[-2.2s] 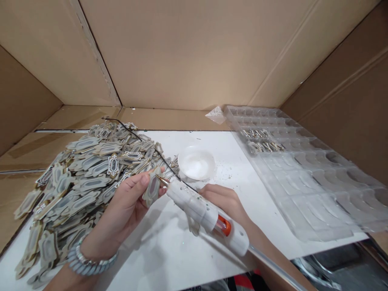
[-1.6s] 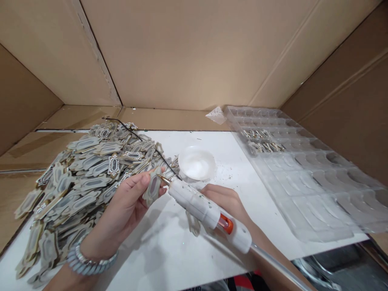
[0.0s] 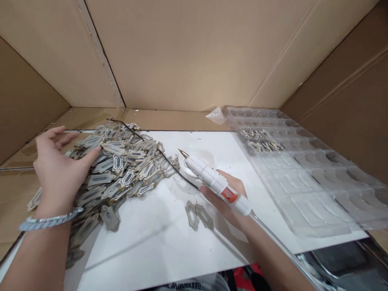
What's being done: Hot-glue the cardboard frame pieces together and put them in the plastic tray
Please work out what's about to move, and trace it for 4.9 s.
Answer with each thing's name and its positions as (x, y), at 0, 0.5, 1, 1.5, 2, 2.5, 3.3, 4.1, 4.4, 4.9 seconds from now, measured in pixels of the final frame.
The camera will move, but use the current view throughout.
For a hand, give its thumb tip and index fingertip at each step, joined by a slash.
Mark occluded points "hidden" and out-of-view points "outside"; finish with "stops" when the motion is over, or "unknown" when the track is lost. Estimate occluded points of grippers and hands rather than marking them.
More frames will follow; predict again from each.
white hot glue gun: (214, 180) (214, 178) (212, 180) (212, 187) (202, 196) (202, 196) (202, 195) (215, 178) (215, 175) (216, 175)
ornate cardboard frame piece: (192, 215) (192, 215) (193, 212) (161, 168) (152, 165) (150, 165) (151, 165) (185, 187) (186, 187) (187, 183)
left hand: (101, 147)/(54, 122) (176, 208)/(191, 196) (190, 218)/(197, 208) (160, 176)/(162, 167) (155, 173)/(152, 168) (156, 173)/(147, 177) (152, 172)/(148, 174) (181, 201)/(163, 193) (186, 203)/(166, 181) (186, 197)/(174, 176)
right hand: (202, 184)/(215, 195) (203, 182)/(217, 192) (202, 184)/(215, 193) (202, 189)/(212, 198) (200, 194)/(208, 205) (204, 196)/(211, 206) (205, 196)/(211, 206) (192, 196)/(192, 185) (192, 197)/(190, 188) (191, 196)/(193, 186)

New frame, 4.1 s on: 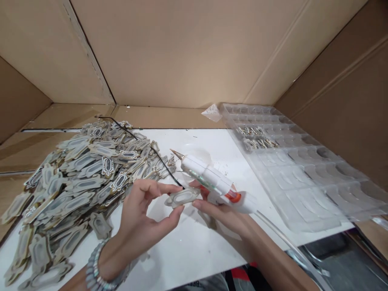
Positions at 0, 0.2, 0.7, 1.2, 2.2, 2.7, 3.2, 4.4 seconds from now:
white hot glue gun: (213, 179) (213, 176) (214, 176) (211, 185) (205, 201) (205, 201) (206, 200) (221, 179)
ornate cardboard frame piece: (183, 197) (183, 197) (183, 193) (155, 178) (152, 178) (152, 178) (152, 177) hidden
left hand: (178, 205)/(158, 198) (184, 209)/(161, 186) (183, 202)/(170, 178) (150, 174)/(154, 168) (151, 173)/(155, 167) (151, 171)/(154, 168) (151, 172)/(154, 169) (149, 175)/(146, 154)

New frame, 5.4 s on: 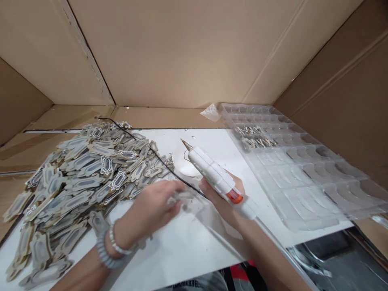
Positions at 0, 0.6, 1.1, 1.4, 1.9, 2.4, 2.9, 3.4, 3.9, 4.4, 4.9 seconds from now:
white hot glue gun: (218, 176) (195, 199) (193, 199) (192, 199) (193, 199) (195, 197) (211, 183) (210, 194) (220, 188) (221, 186) (209, 215)
ornate cardboard frame piece: (186, 197) (145, 167) (144, 170) (145, 171) (145, 170) (145, 170) (176, 195) (176, 195) (133, 176) (124, 183) (135, 176)
left hand: (180, 200)/(185, 191) (149, 174)/(144, 166) (147, 176)/(138, 174) (148, 178)/(141, 178) (149, 178)/(141, 175) (144, 178)/(131, 176) (170, 200)/(158, 186) (165, 193)/(163, 173) (118, 175)/(134, 159) (118, 171)/(129, 167) (134, 162)/(137, 161)
right hand: (198, 181)/(212, 191) (195, 199)/(202, 207) (195, 200)/(200, 206) (196, 196)/(199, 206) (196, 197)/(203, 208) (198, 195)/(203, 205) (186, 197)/(196, 199) (183, 205)/(190, 200) (191, 195)/(202, 201) (193, 194)/(204, 201) (193, 205)/(193, 216)

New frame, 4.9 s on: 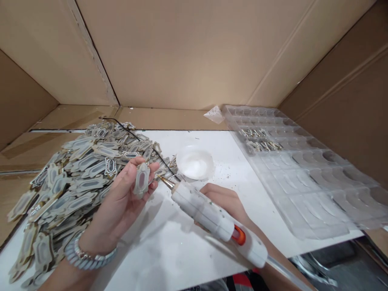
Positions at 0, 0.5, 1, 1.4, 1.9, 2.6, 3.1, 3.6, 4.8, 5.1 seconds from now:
white hot glue gun: (215, 221) (201, 216) (201, 216) (202, 217) (201, 217) (201, 217) (201, 216) (200, 217) (211, 213) (231, 189)
ornate cardboard frame piece: (142, 179) (149, 185) (149, 186) (149, 186) (149, 187) (149, 188) (149, 188) (149, 188) (151, 187) (144, 182)
left hand: (140, 165)/(141, 163) (146, 172)/(150, 166) (146, 172)/(154, 165) (146, 173)/(154, 163) (147, 172)/(153, 163) (147, 172)/(153, 162) (146, 169)/(153, 162) (147, 170)/(153, 162) (151, 171)/(155, 162) (145, 167)/(146, 156)
right hand: (198, 209)/(199, 221) (193, 207)/(195, 218) (193, 208)/(195, 219) (194, 206)/(195, 218) (192, 207)/(196, 219) (194, 206)/(197, 219) (195, 207)/(199, 219) (194, 207)/(198, 218) (196, 206)/(203, 216) (208, 190)/(214, 198)

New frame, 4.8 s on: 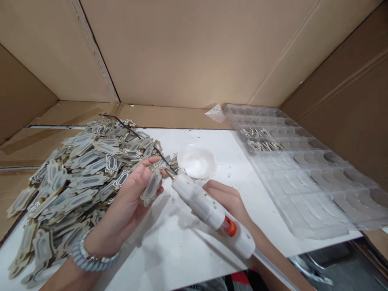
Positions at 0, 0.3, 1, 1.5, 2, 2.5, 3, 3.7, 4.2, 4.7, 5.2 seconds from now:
white hot glue gun: (212, 212) (234, 189) (246, 180) (265, 178) (242, 168) stops
ornate cardboard frame piece: (152, 185) (145, 180) hidden hidden hidden hidden hidden hidden hidden hidden hidden
left hand: (152, 169)/(156, 160) (147, 165)/(148, 154) (162, 170)/(149, 149) (158, 170)/(147, 149) (160, 170)/(151, 151) (164, 177)/(161, 160) (166, 180)/(163, 166) (165, 176)/(162, 163) (164, 177)/(161, 165) (168, 179)/(166, 167) (168, 180)/(168, 168)
right hand: (197, 205)/(204, 215) (209, 189)/(216, 197) (216, 182)/(226, 193) (247, 172)/(248, 177) (235, 173)/(238, 171) (268, 175)/(264, 170) (282, 191)/(278, 187) (273, 152)/(275, 148) stops

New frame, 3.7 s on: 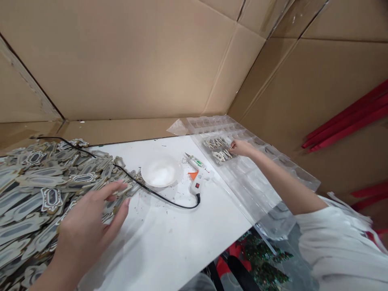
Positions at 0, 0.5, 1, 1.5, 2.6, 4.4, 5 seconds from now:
left hand: (124, 198)/(122, 185) (124, 199)/(121, 186) (128, 201)/(126, 187) (128, 202)/(128, 189) (131, 204)/(129, 189) (157, 227)/(163, 222) (152, 217)/(158, 211)
right hand: (228, 150)/(229, 147) (228, 150)/(230, 147) (229, 150)/(231, 147) (228, 150)/(230, 147) (231, 153)/(238, 146) (229, 147)/(229, 144) (228, 151)/(229, 149)

